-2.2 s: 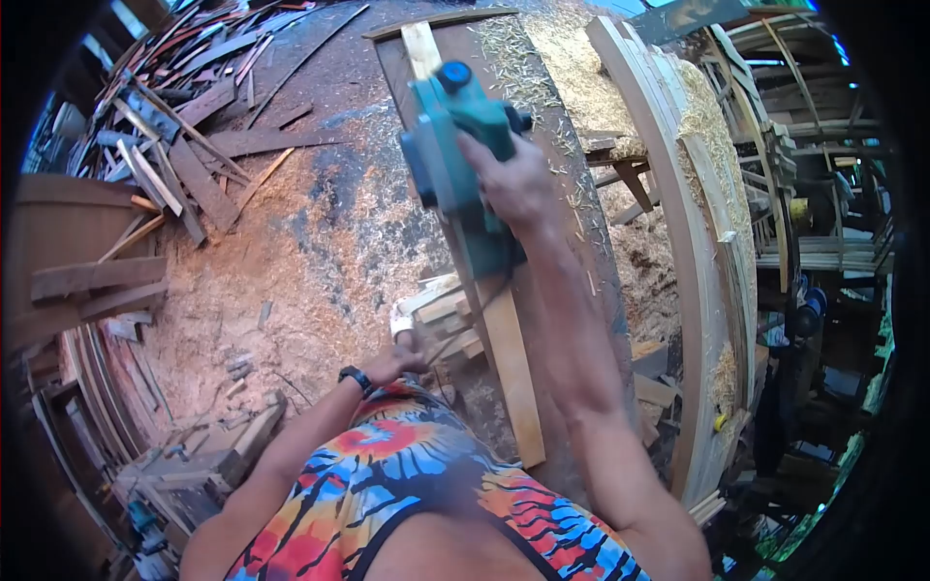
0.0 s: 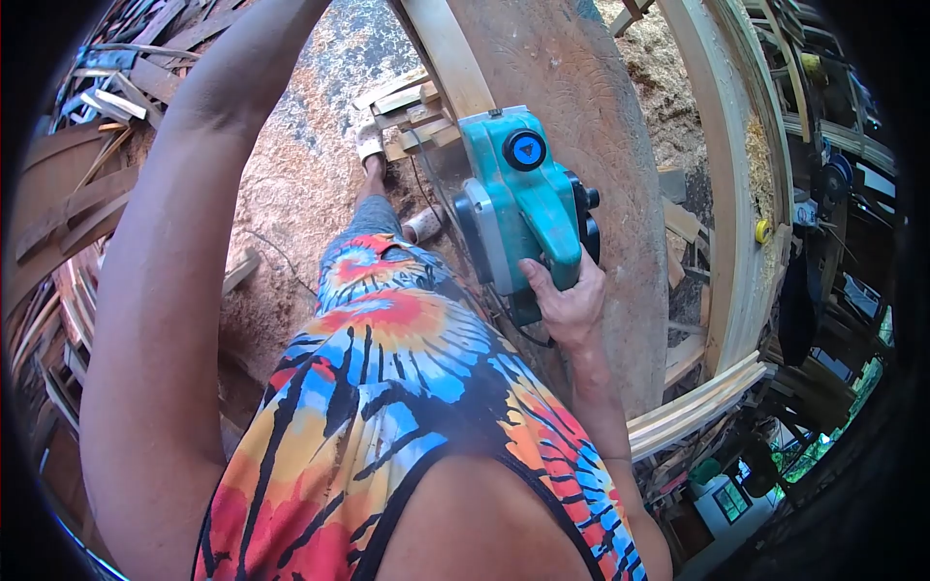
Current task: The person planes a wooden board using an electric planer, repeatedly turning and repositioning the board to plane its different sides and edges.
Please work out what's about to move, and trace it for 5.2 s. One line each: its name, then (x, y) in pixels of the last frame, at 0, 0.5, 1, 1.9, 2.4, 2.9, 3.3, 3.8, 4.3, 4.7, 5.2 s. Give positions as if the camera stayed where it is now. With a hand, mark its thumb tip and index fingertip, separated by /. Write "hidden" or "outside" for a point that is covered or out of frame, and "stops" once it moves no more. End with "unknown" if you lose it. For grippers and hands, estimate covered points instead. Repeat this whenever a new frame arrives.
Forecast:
teal electric planer: hidden hidden (514, 181) (483, 139) (457, 92) (447, 32) outside outside outside hidden hidden
long pale wooden board: hidden hidden (434, 17) outside stops
black power cord: (526, 334) (526, 334) (526, 334) (526, 334) (481, 266) (477, 232) (462, 212) (453, 175) (444, 114) (403, 43) outside

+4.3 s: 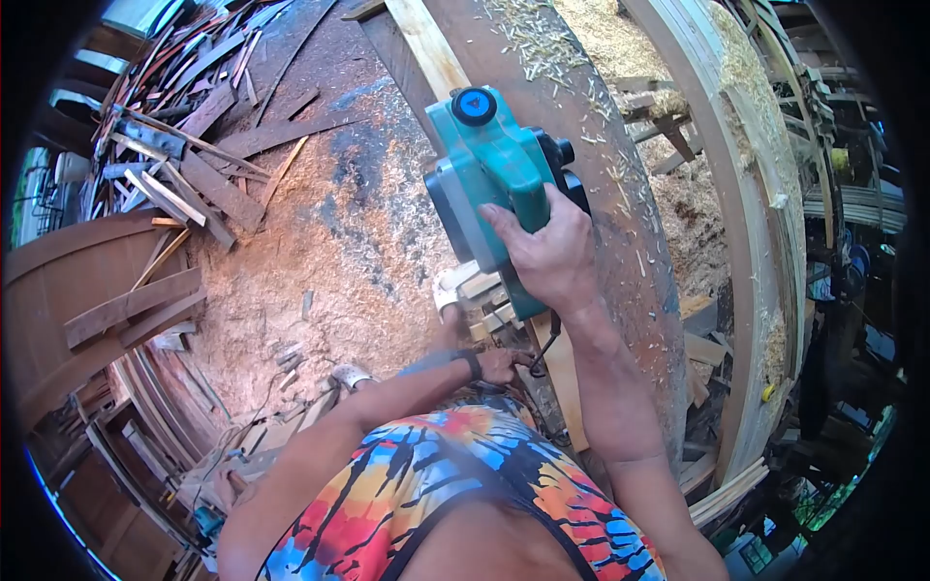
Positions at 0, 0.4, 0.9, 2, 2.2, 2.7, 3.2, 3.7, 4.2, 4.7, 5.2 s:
teal electric planer: (500, 186) (440, 80) (403, 7) (660, 434) (656, 429) stops
long pale wooden board: (448, 80) (448, 80) (448, 80) (448, 80) (523, 253) (535, 281) (491, 143) (509, 132) (539, 126) (567, 115) (551, 131)
black power cord: (543, 349) (505, 264) (444, 181) (613, 472) stops
left hand: (513, 383)/(533, 364) (478, 327)/(479, 314) (443, 293)/(443, 290) (559, 410)/(554, 403) (589, 403)/(557, 390) (592, 518)/(593, 491) outside outside outside outside outside
right hand: (490, 207)/(514, 201) (424, 63)/(456, 68) outside (665, 438)/(670, 431) (664, 429)/(669, 421) (663, 425)/(669, 419) (662, 420)/(672, 407) (661, 424)/(670, 410) stops

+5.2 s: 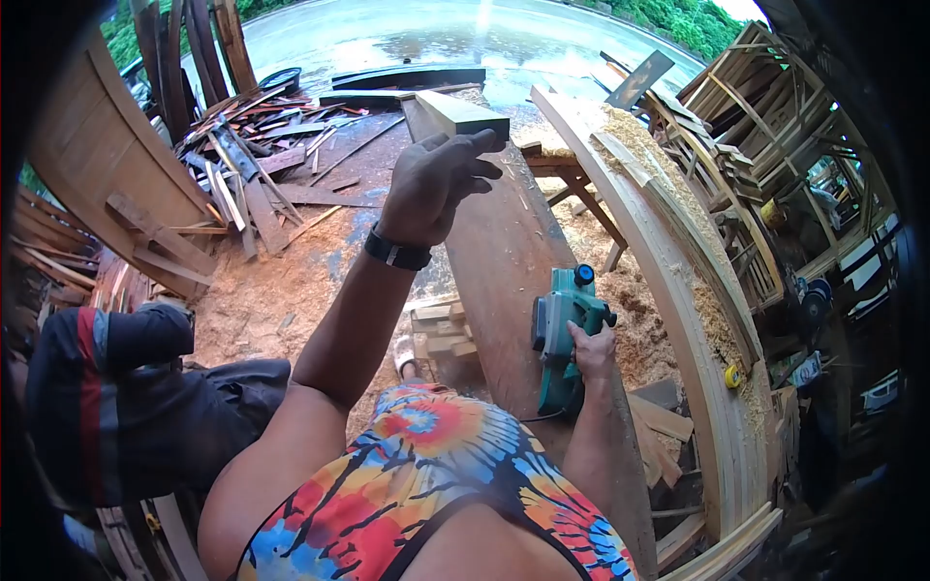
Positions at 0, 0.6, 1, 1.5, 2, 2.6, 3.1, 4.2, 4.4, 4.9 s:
long pale wooden board: (458, 115) (444, 119) (441, 163) (413, 236) (419, 236) (426, 229) (441, 226) (442, 139) (449, 123) (454, 116)
left hand: (476, 137)/(487, 136) (439, 147)/(463, 146) (396, 177)/(465, 187) (403, 291)/(425, 323) (419, 313)/(431, 324) (419, 311)/(428, 315) (437, 296)/(454, 311) (455, 167)/(470, 169) (475, 172)/(469, 149) (456, 119)/(478, 123)

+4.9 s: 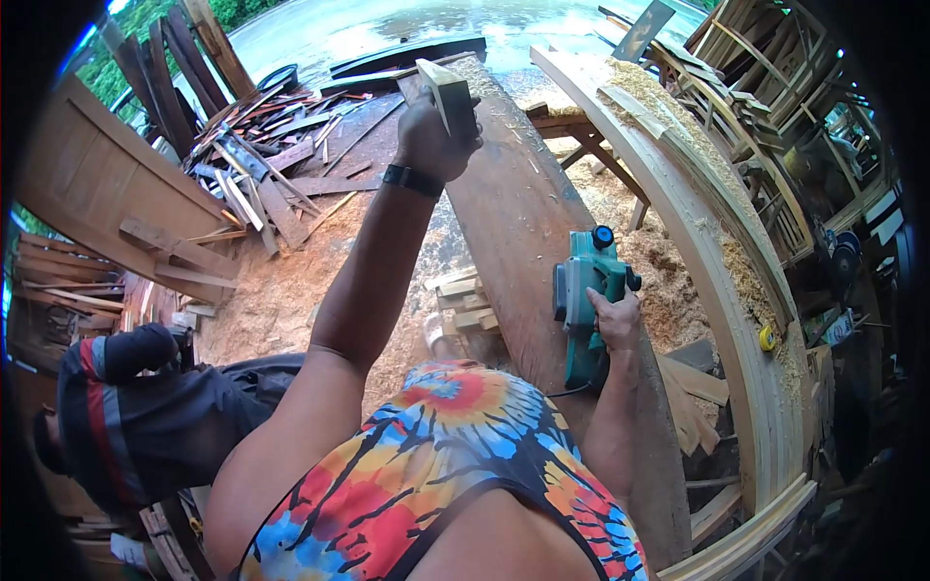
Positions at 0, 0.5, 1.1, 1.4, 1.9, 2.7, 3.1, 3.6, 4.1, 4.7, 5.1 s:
teal electric planer: (590, 295) (591, 294) (588, 289) (576, 289) (498, 261) (428, 102) (421, 73) (439, 140) (450, 165) (413, 75) (412, 64)
long pale wooden board: (445, 87) (457, 116) (458, 175) (456, 166) (427, 107) stops
black power cord: (561, 392) (561, 392) (561, 392) (561, 392) (521, 336) (473, 269) (431, 157) (461, 311) (473, 342) (440, 211) (417, 199)
left hand: (436, 90)/(462, 90) (444, 113)/(478, 122) (497, 248)/(466, 232) (486, 214)/(464, 210) (439, 167)/(440, 174) (437, 282)/(444, 286) (417, 217)/(417, 223) (409, 288)/(408, 291) (419, 300)/(418, 301) (410, 223)/(414, 232) (393, 213)/(409, 233)
right hand: (591, 291)/(600, 284) (591, 292)/(599, 286) (592, 295)/(601, 284) (592, 278)/(592, 280) (521, 259)/(513, 284) (433, 89)/(440, 115) (415, 43)/(419, 56) (444, 129)/(453, 160) (454, 161)/(465, 197) (414, 53)/(421, 74) (406, 48)/(412, 56)

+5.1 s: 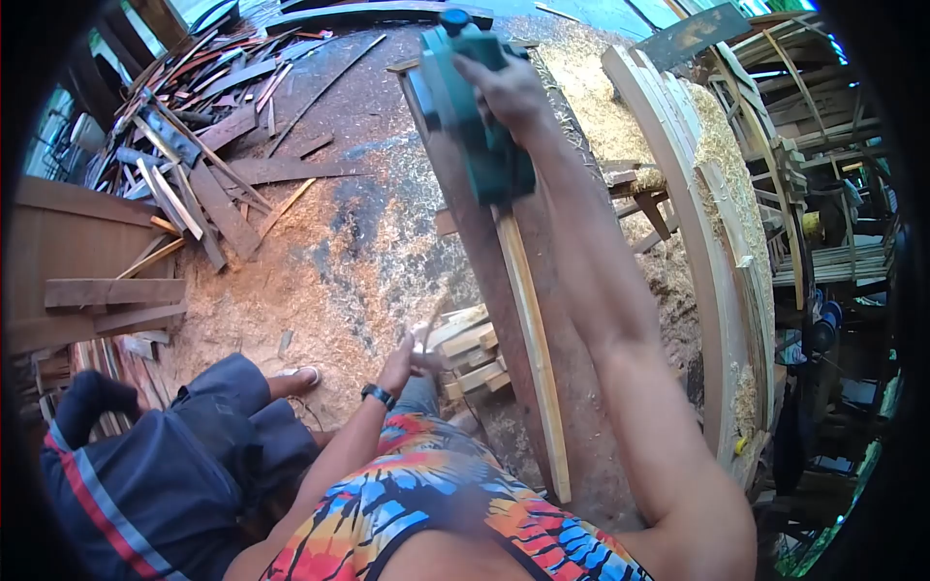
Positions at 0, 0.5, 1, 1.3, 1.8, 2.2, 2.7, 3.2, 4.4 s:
teal electric planer: (471, 105) (617, 474) (623, 533) (620, 535) (620, 537) (621, 537) (623, 537) (622, 536) (596, 544)
long pale wooden board: (517, 269) (517, 269) (547, 407) (558, 489) (618, 464) (637, 491) (646, 500) (674, 482) (529, 352)
black power cord: (439, 305) (502, 438) (553, 541) hidden hidden hidden hidden hidden hidden
left hand: (411, 336)/(432, 355) (495, 406)/(487, 410) (570, 469)/(548, 462) (595, 556)/(578, 511) outside outside outside outside (551, 334)/(524, 333)
right hand: (463, 62)/(470, 79) (647, 494)/(636, 482) (648, 542)/(637, 531) (646, 542)/(633, 529) (647, 544)/(634, 529) (647, 543)/(634, 529) (649, 544)/(635, 529) (649, 543)/(635, 529) outside/(593, 557)

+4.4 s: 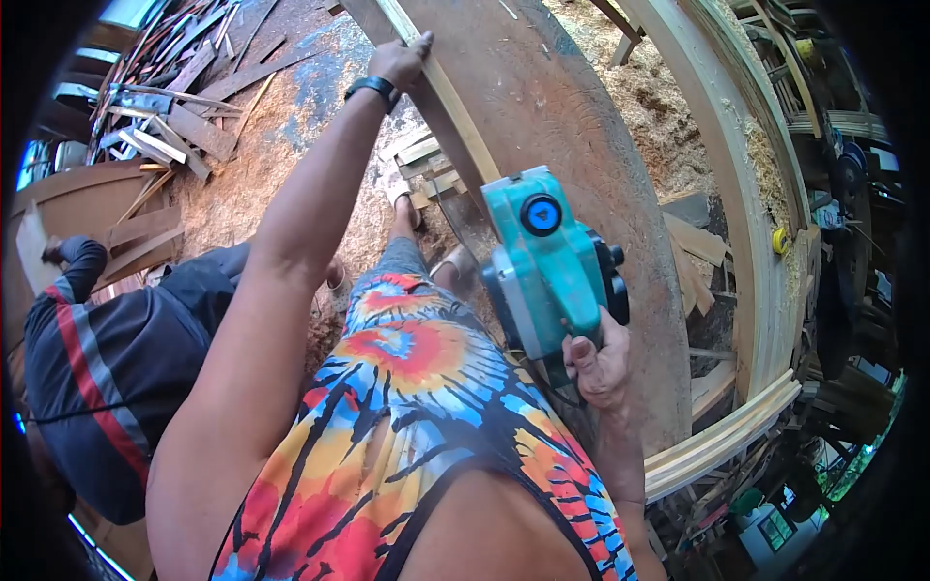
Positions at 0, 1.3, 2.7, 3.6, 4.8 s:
teal electric planer: (552, 273) (397, 19) outside outside (620, 338)
long pale wooden board: (440, 84) (483, 128) (483, 128) (483, 128) (377, 54)
black power cord: hidden (454, 141) (473, 203) (410, 109) hidden
left hand: (430, 34)/(417, 55) (434, 205)/(433, 208) (363, 190)/(360, 199) (322, 164)/(343, 187) (411, 199)/(452, 174)
right hand: (577, 347)/(567, 320) outside outside/(390, 1) outside (639, 344)/(650, 336)

